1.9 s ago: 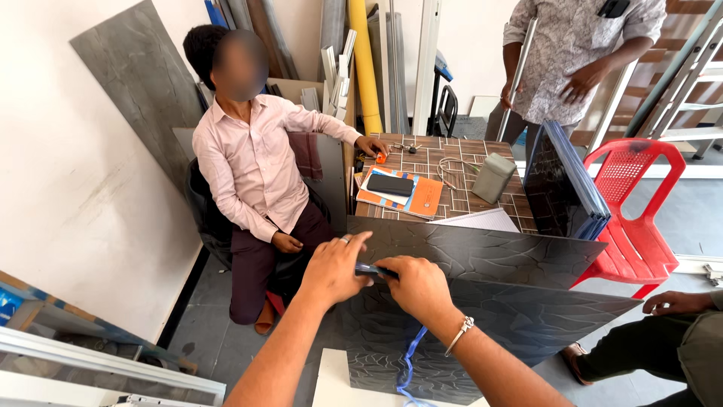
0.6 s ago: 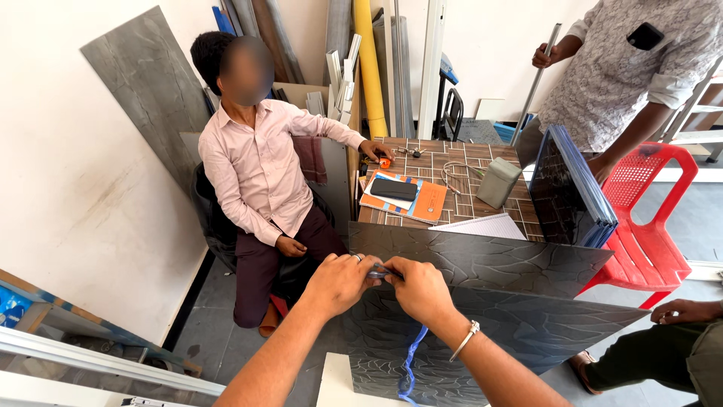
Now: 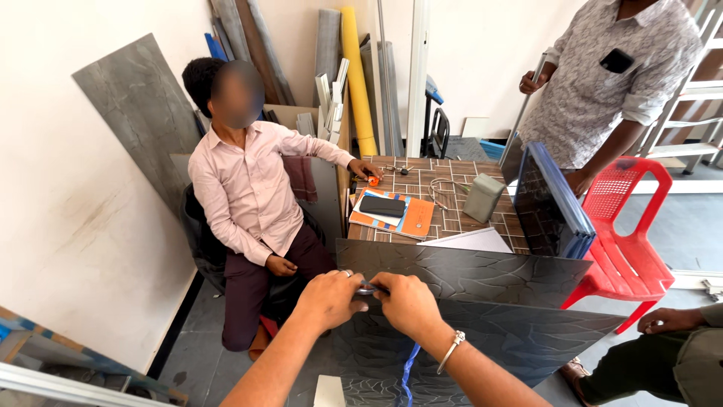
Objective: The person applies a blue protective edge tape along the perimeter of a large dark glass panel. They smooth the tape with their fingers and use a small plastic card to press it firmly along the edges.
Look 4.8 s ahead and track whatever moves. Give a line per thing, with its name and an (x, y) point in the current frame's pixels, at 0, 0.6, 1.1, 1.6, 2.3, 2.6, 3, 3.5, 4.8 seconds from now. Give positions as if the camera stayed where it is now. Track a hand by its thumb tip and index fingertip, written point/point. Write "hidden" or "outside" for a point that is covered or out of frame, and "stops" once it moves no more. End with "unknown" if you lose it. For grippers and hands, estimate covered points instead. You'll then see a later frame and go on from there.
large dark patterned glass panel: (474, 350) (478, 346) (452, 362) (439, 364) (435, 362) (433, 366) (434, 364) (432, 358) (437, 356)
blue edge tape strip: (410, 360) (411, 358) (443, 348) (453, 364) (454, 363) (451, 362) (451, 363) (518, 353) (499, 356)
small dark blue blade-like card: (375, 289) (375, 291) (406, 288) (417, 296) (423, 297) (423, 299) (426, 299) (471, 300) (469, 294)
left hand: (365, 308)/(357, 288) (363, 312)/(353, 289) (361, 313)/(344, 296) (357, 308)/(351, 282) (385, 307)/(379, 275) (395, 300)/(381, 296) (385, 313)/(374, 287) (377, 304)/(378, 270) (393, 313)/(379, 280)
right hand: (377, 290)/(373, 285) (374, 294)/(370, 288) (401, 301)/(397, 287) (412, 302)/(407, 291) (415, 302)/(410, 293) (419, 302)/(412, 295) (416, 303)/(411, 293) (475, 312)/(460, 297) (475, 298)/(462, 283)

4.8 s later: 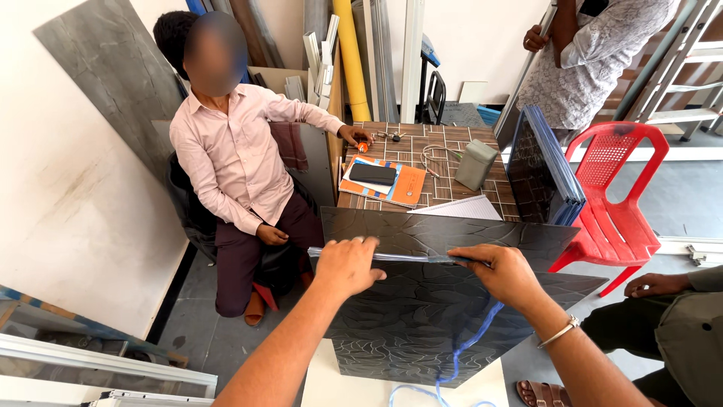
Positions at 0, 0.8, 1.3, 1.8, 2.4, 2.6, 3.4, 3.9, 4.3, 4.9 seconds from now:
large dark patterned glass panel: (427, 319) (427, 318) (431, 318) (431, 318) (437, 322) (437, 321) (467, 332) (456, 340) (459, 337) (461, 349)
blue edge tape strip: (488, 319) (489, 318) (489, 315) (490, 313) (491, 317) (500, 319) (587, 325) (607, 336) (599, 331) (593, 320)
small dark blue blade-like card: (461, 260) (463, 258) (461, 259) (465, 258) (467, 257) (479, 260) (522, 254) (542, 283) (550, 261) (535, 249)
left hand: (385, 278)/(372, 247) (401, 278)/(392, 246) (390, 277)/(382, 239) (376, 274)/(369, 239) (407, 279)/(403, 244) (405, 273)/(404, 245) (438, 285)/(427, 252) (423, 275)/(427, 241) (436, 288)/(420, 261) (442, 287)/(439, 258)
right hand: (466, 264)/(454, 249) (466, 265)/(453, 249) (467, 265)/(455, 249) (466, 265)/(458, 252) (461, 260)/(454, 247) (473, 266)/(464, 253) (538, 266)/(523, 253) (566, 289)/(543, 282) (559, 271)/(547, 260) (556, 261)/(541, 253)

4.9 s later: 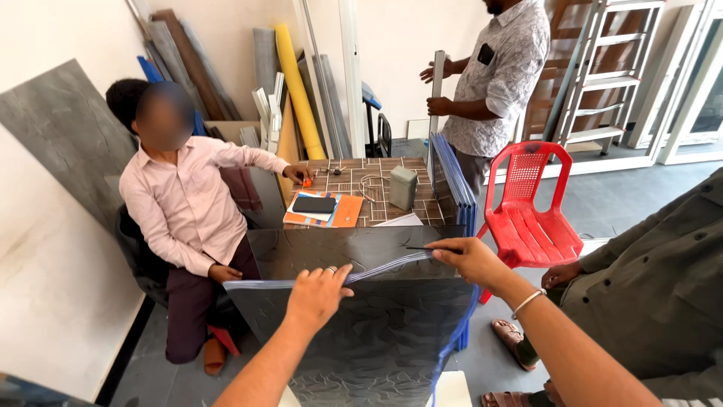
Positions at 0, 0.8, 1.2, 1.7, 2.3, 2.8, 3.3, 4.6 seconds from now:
large dark patterned glass panel: (367, 345) (382, 334) (380, 339) (367, 344) (357, 338) (346, 342) (339, 337) (331, 333)
blue edge tape strip: (472, 303) (420, 275) (422, 274) (427, 270) (440, 262) (434, 275) (428, 271) (428, 270)
small dark blue blade-like card: (421, 248) (436, 270) (433, 267) (430, 265) (458, 257) (461, 273) (457, 267) (458, 266)
left hand: (351, 292)/(348, 267) (366, 303)/(356, 266) (368, 302)/(362, 262) (390, 295)/(381, 267) (387, 291)/(375, 274) (310, 272)/(301, 280) (303, 270)/(297, 274) (290, 297)/(281, 275)
right hand: (436, 255)/(428, 251) (438, 275)/(428, 270) (439, 271)/(430, 266) (440, 272)/(433, 266) (465, 264)/(458, 254) (457, 276)/(455, 268) (453, 272)/(455, 265) (452, 271)/(458, 266)

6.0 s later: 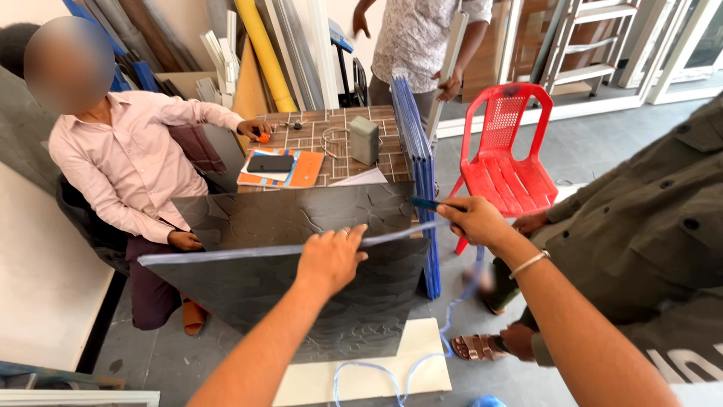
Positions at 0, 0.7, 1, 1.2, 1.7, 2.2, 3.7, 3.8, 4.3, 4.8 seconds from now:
large dark patterned glass panel: (316, 303) (308, 306) (300, 304) (301, 304) (302, 302) (306, 311) (291, 298) (288, 292) (286, 295) (292, 295)
blue edge tape strip: (429, 225) (433, 228) (433, 234) (432, 234) (433, 239) (431, 247) (401, 252) (401, 249) (382, 249) (350, 244)
small dark blue blade-like card: (426, 203) (432, 206) (431, 216) (431, 214) (428, 219) (422, 225) (401, 211) (405, 216) (378, 209) (346, 203)
left hand: (363, 255)/(360, 226) (384, 259)/(379, 233) (385, 268)/(374, 247) (390, 267)/(384, 231) (405, 261)/(397, 232) (423, 265)/(416, 231) (391, 265)/(377, 236) (391, 263)/(377, 241) (373, 264)/(360, 236) (247, 268)/(233, 237)
right hand: (441, 209)/(435, 211) (442, 212)/(439, 213) (441, 221)/(440, 224) (441, 221)/(440, 222) (439, 227)/(438, 228) (437, 233)/(435, 230) (411, 217)/(412, 218) (413, 221)/(414, 221) (386, 213)/(390, 215) (349, 208)/(356, 209)

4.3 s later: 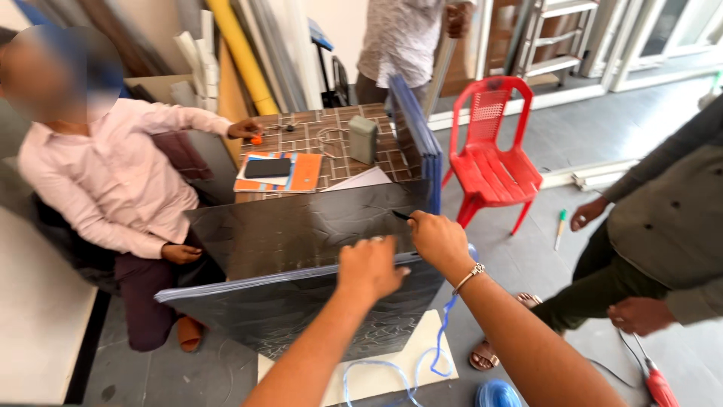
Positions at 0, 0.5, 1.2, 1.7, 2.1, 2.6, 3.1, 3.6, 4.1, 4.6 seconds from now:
large dark patterned glass panel: (316, 317) (324, 316) (305, 321) (314, 321) (321, 320) (316, 324) (311, 332) (322, 332) stops
blue edge tape strip: (412, 258) (381, 256) (405, 257) (421, 257) (429, 254) (429, 255) (426, 259) (434, 258) stops
small dark blue blade-like card: (402, 216) (370, 212) (310, 236) (312, 243) (309, 242) (312, 242) stops
left hand: (407, 275)/(389, 246) (271, 293)/(251, 260) (224, 257)/(221, 264) (209, 239)/(218, 251) (196, 243)/(205, 247) (198, 279)/(181, 278) (175, 281)/(173, 275) (150, 291)/(172, 277) (182, 284)/(170, 280) (173, 269)/(161, 268)
right hand: (413, 219)/(414, 221) (376, 217)/(381, 218) (318, 238)/(325, 240) (321, 243)/(325, 246) (319, 244)/(323, 246) (321, 244)/(326, 247) stops

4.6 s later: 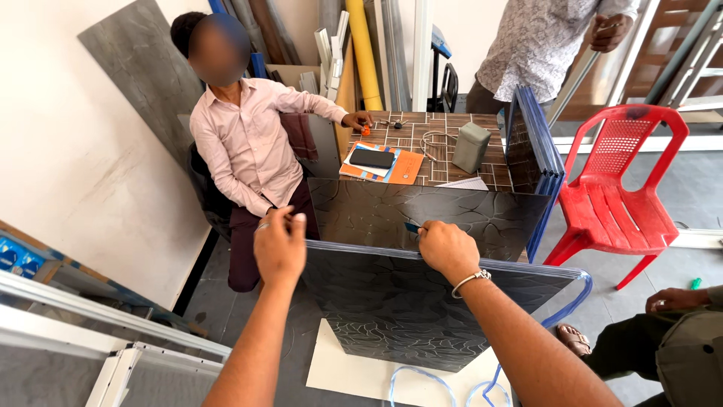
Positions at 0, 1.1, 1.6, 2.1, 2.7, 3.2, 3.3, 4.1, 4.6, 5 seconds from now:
large dark patterned glass panel: (404, 308) (410, 295) (411, 287) (408, 282) (403, 279) (401, 281) (396, 281) (386, 283) stops
blue edge tape strip: (531, 268) (533, 262) (499, 252) (557, 254) (559, 255) (560, 257) (561, 262) (521, 292) (555, 264) (524, 305)
small dark blue blade-like card: (412, 227) (417, 211) (519, 214) (585, 245) (549, 266) (550, 267) (547, 260) (544, 247) (548, 263) (540, 241)
left hand: (298, 216)/(288, 213) (330, 211)/(323, 214) (421, 213)/(416, 207) (540, 256)/(537, 248) (545, 255)/(541, 249) (543, 254)/(540, 248) (542, 255)/(539, 248) stops
right hand: (421, 229)/(424, 234) (428, 217)/(427, 225) (529, 222)/(525, 225) (584, 262)/(589, 254) (548, 286)/(555, 278) (545, 278)/(549, 286) (546, 277)/(550, 282) (544, 270)/(549, 280) (543, 276)/(548, 288) (541, 258)/(545, 269)

